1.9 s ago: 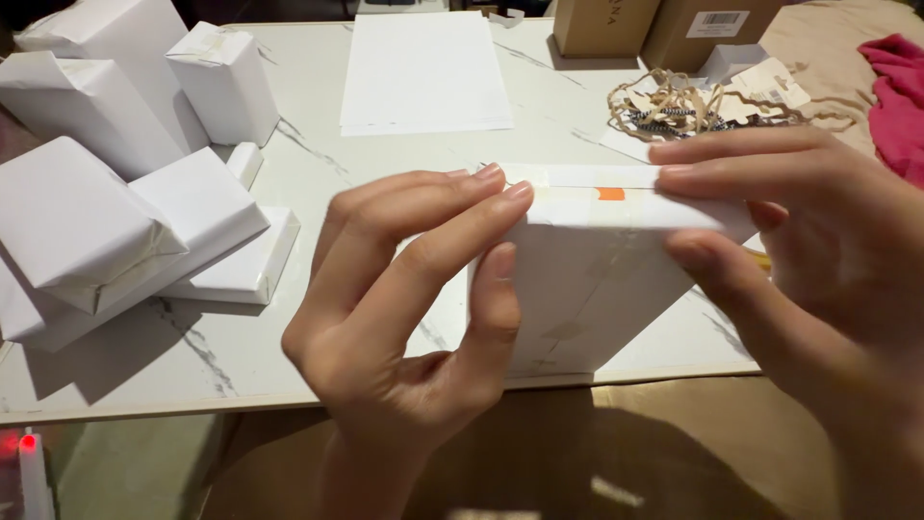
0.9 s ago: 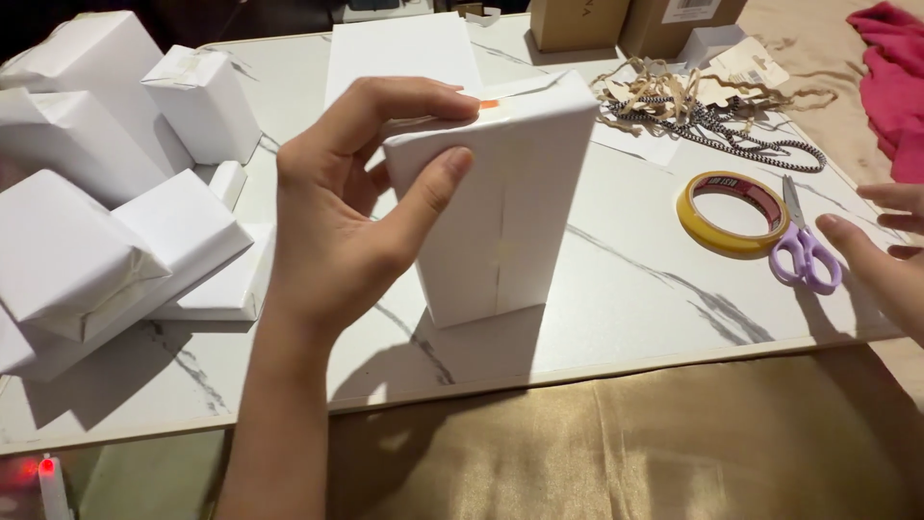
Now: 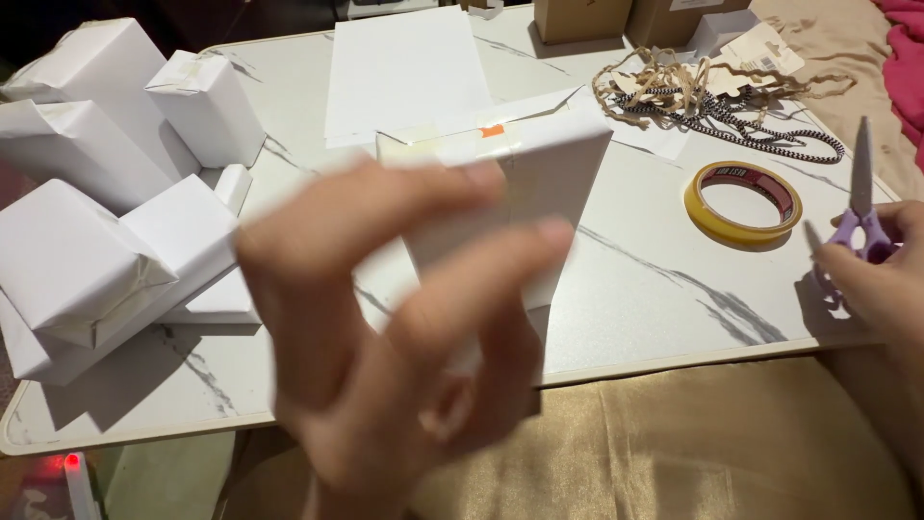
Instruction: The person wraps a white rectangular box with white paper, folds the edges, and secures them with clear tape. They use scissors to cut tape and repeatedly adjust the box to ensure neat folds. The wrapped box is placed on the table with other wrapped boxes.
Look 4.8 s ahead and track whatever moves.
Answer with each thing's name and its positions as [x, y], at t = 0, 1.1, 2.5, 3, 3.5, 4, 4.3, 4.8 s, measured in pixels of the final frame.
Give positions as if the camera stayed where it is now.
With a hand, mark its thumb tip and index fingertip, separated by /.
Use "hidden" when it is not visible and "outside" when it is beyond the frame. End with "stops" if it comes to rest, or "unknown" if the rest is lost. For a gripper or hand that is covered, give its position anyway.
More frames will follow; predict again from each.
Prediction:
yellowish tape roll: [742, 204] [787, 142] [711, 223] [735, 201] [795, 321] hidden hidden hidden
purple-handled scissors: [859, 224] [876, 257] [867, 389] [896, 355] [863, 239] [883, 189] [909, 220] outside
left hand: [507, 268]/[529, 242] [736, 214]/[793, 80] [626, 158]/[632, 137] [719, 192]/[702, 172] [796, 190]/[794, 144] [815, 179]/[757, 164] [860, 209]/[789, 170] [870, 235]/[803, 172]
right hand: [822, 245]/[850, 230] [822, 222]/[840, 223] [779, 324]/[842, 308] [781, 322]/[830, 291] [785, 286]/[818, 235] [779, 234]/[786, 197] [804, 224]/[802, 183] [822, 233]/[823, 189]

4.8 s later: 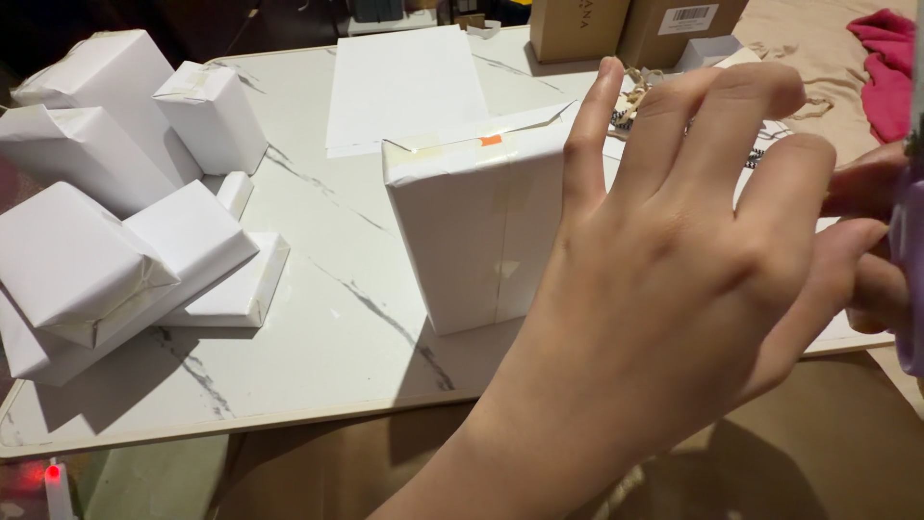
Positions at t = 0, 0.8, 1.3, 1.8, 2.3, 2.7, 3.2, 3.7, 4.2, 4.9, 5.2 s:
yellowish tape roll: hidden [874, 307] [779, 311] [765, 311] [712, 264] [662, 300] [646, 321] [625, 343] [627, 349] [648, 352] [640, 351]
purple-handled scissors: [912, 231] hidden hidden hidden hidden hidden [869, 188] [833, 216] [859, 233] [813, 260] [809, 265]
piece of clear tape: hidden hidden hidden hidden hidden hidden hidden [727, 153] [700, 111] [684, 93] [668, 92]
left hand: [839, 248]/[778, 190] outside outside outside [806, 261]/[787, 118] [757, 232]/[737, 103] [729, 245]/[725, 101] [697, 288]/[693, 156] [640, 282]/[664, 105] [669, 238]/[651, 94] [660, 233]/[639, 96]
right hand: [803, 247]/[803, 206] [828, 287]/[835, 224] unknown

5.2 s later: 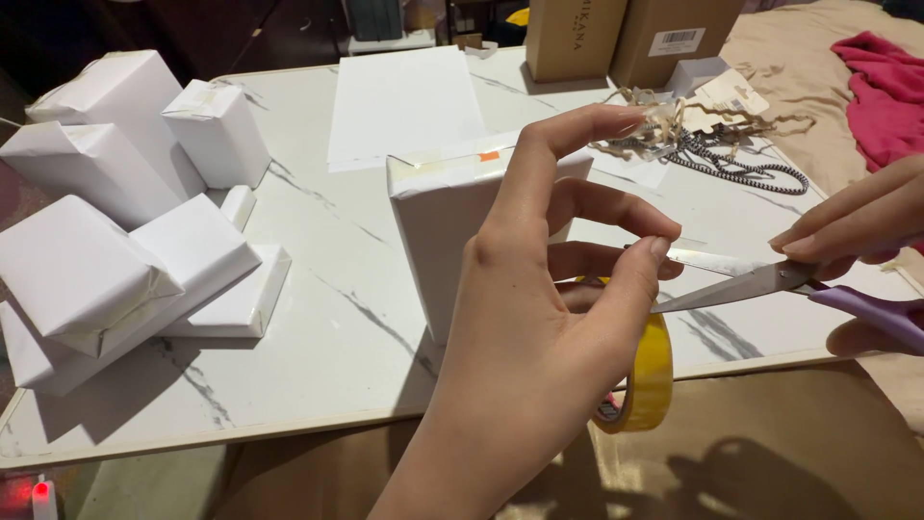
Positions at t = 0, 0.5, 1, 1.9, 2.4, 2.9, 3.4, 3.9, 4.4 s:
yellowish tape roll: [628, 357] [559, 382] [501, 397] [488, 381] [465, 349] [472, 348] [491, 344] [496, 355] [502, 371]
purple-handled scissors: [794, 274] [710, 286] [650, 268] [637, 259] [647, 246] [662, 243] [675, 235] [660, 231] [671, 234]
piece of clear tape: [653, 113] [547, 117] [456, 62] hidden hidden outside outside outside outside
left hand: [646, 245]/[626, 115] [569, 260]/[530, 125] [503, 244]/[448, 87] [491, 229]/[433, 82] [467, 195]/[389, 44] [474, 179]/outside [427, 174]/outside [387, 145]/outside [490, 226]/outside
right hand: [846, 325]/[800, 250] [760, 330]/[722, 251] [736, 320]/[659, 249] [712, 317]/[650, 242] [728, 302]/[662, 227] [729, 313]/[678, 226] [745, 302]/[689, 217] [744, 274]/[686, 216] [765, 267]/[705, 226]

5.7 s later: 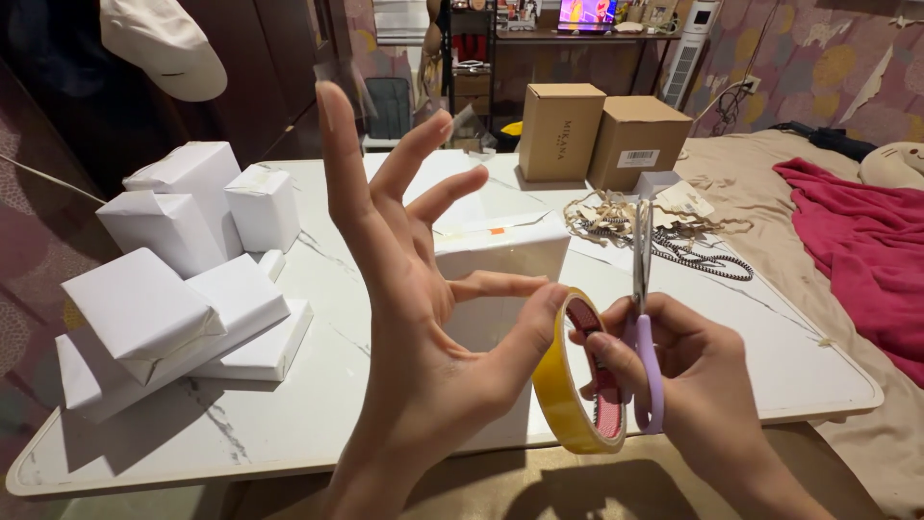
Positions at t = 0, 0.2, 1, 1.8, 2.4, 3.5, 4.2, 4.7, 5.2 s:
white paper-wrapped box with orange spot: [494, 303] [494, 303] [494, 303] [494, 303] [494, 303] [494, 303] [521, 460] [527, 459] [558, 452]
yellowish tape roll: [580, 370] hidden [674, 311] [673, 327] stops
purple-handled scissors: [642, 311] [680, 289] [719, 289] [709, 310] [673, 301] [669, 305] [691, 312] stops
piece of clear tape: [346, 84] [379, 114] [283, 84] [461, 219] [454, 224] hidden hidden hidden hidden
piece of clear tape: [430, 111] [453, 131] [381, 107] hidden hidden hidden hidden hidden hidden
left hand: [555, 293]/[333, 105] [529, 284]/[342, 120] [464, 239]/[280, 116] [534, 341]/[448, 218] [522, 339]/[440, 225] [509, 331]/[433, 228] [483, 450]/[462, 341] [478, 439]/[449, 327] [426, 311]/[386, 235]
right hand: [602, 341]/[601, 330] [639, 307]/[637, 289] [703, 308]/[722, 291] [685, 336]/[706, 300] [692, 320]/[676, 291] [650, 330]/[638, 281] [579, 482]/[541, 435] [586, 500]/[554, 458] [606, 435]/[577, 389]

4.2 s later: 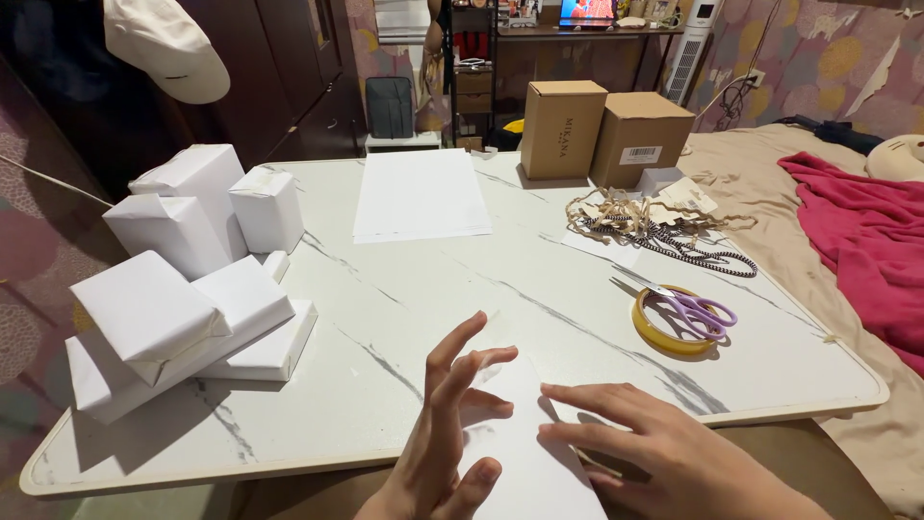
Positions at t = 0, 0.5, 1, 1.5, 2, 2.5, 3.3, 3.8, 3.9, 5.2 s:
white paper-wrapped box with orange spot: [520, 455] [524, 453] [557, 445] [532, 308] [529, 306] [532, 306] [533, 306] [533, 306] [533, 306] [552, 353]
piece of clear tape: hidden hidden hidden hidden hidden hidden [511, 132] [522, 137] [535, 142] [628, 295]
left hand: [486, 448]/[464, 340] [481, 436]/[452, 327] [428, 311]/[388, 237] [438, 220]/[358, 128] [531, 231]/[372, 131] [526, 227]/[377, 108] [519, 231]/[401, 113] [519, 225]/[400, 116] [518, 225]/[395, 122] [530, 289]/[333, 220]
right hand: [584, 480]/[544, 433] [591, 497]/[558, 456] [609, 432]/[580, 387] [593, 330]/[575, 303] [578, 315]/[552, 289] [605, 228]/[581, 210] [550, 119]/[537, 120] [541, 146]/[537, 138] [546, 151]/[544, 145] [646, 293]/[648, 292]

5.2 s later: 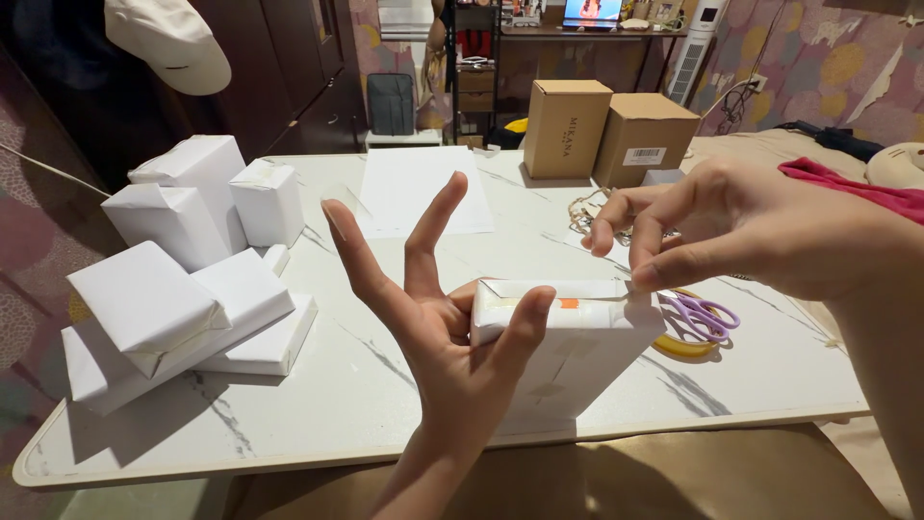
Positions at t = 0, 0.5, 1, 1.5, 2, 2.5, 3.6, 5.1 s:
white paper-wrapped box with orange spot: [560, 354] [559, 350] [559, 352] [557, 354] [557, 353] [559, 355] [566, 355] [493, 324]
piece of clear tape: [344, 205] [343, 199] [341, 199] [342, 197] [338, 197] [339, 199] [374, 175] hidden
left hand: [539, 288]/[334, 211] [538, 285]/[335, 209] [536, 287]/[334, 211] [540, 285]/[335, 209] [538, 283]/[333, 207] [538, 286]/[336, 205] [521, 299]/[352, 187] [454, 198]/[425, 159]
right hand: [654, 294]/[655, 293] [650, 296]/[659, 293] [635, 306]/[660, 292] [581, 295]/[654, 274] [584, 288]/[666, 276] [631, 264]/[608, 304] [676, 268]/[629, 309] [581, 304]/[570, 257]

